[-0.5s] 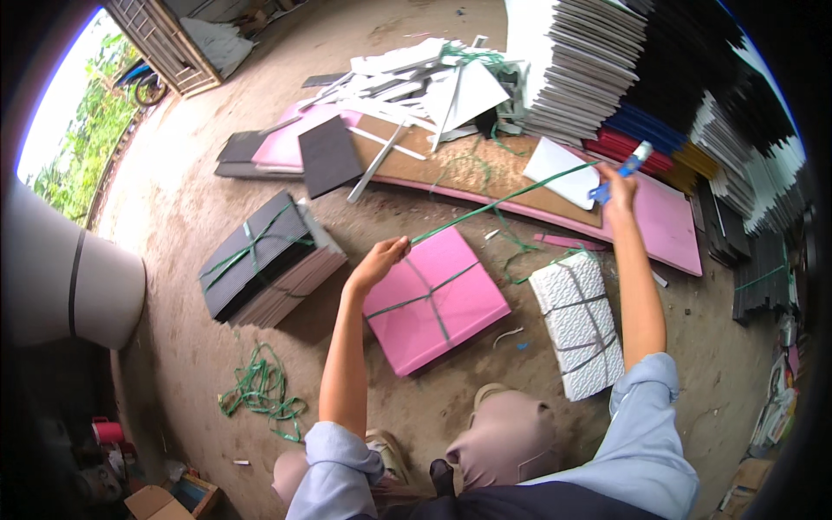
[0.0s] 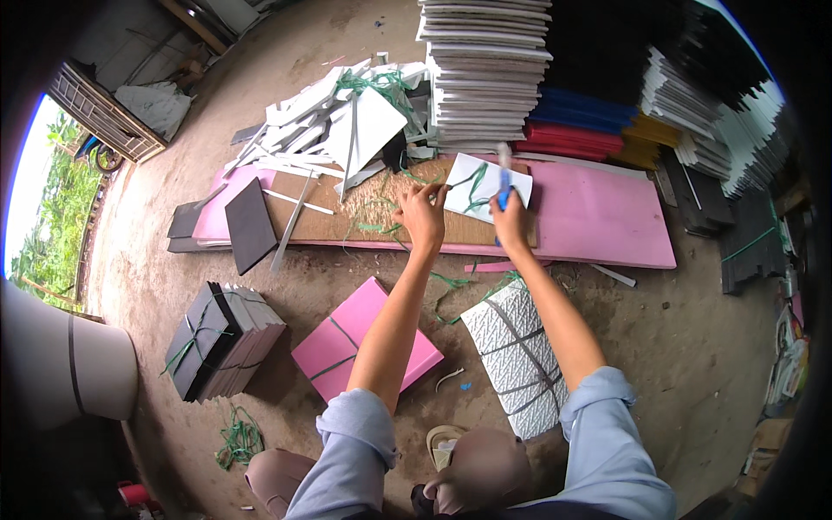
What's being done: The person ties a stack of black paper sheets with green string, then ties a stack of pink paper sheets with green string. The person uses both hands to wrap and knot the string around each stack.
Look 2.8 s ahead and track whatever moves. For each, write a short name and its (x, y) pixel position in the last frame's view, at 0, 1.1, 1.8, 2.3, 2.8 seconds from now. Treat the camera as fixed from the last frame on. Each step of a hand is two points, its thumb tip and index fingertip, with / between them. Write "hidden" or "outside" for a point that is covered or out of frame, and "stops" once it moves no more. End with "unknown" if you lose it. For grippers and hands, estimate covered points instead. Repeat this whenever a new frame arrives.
pink paper stack tied with green string: (360, 346) (354, 358) (323, 391) (276, 430) (270, 430)
blue utility knife: (503, 181) (464, 238) stops
length of green string: (472, 186) (439, 217) stops
left hand: (448, 189)/(442, 186) (347, 365)/(337, 357) (312, 397)/(298, 386) (258, 469)/(246, 468) (260, 445)/(245, 442)
right hand: (495, 199)/(503, 195) (359, 359)/(350, 343) (328, 378)/(322, 370) (267, 417)/(268, 411) (270, 420)/(271, 412)

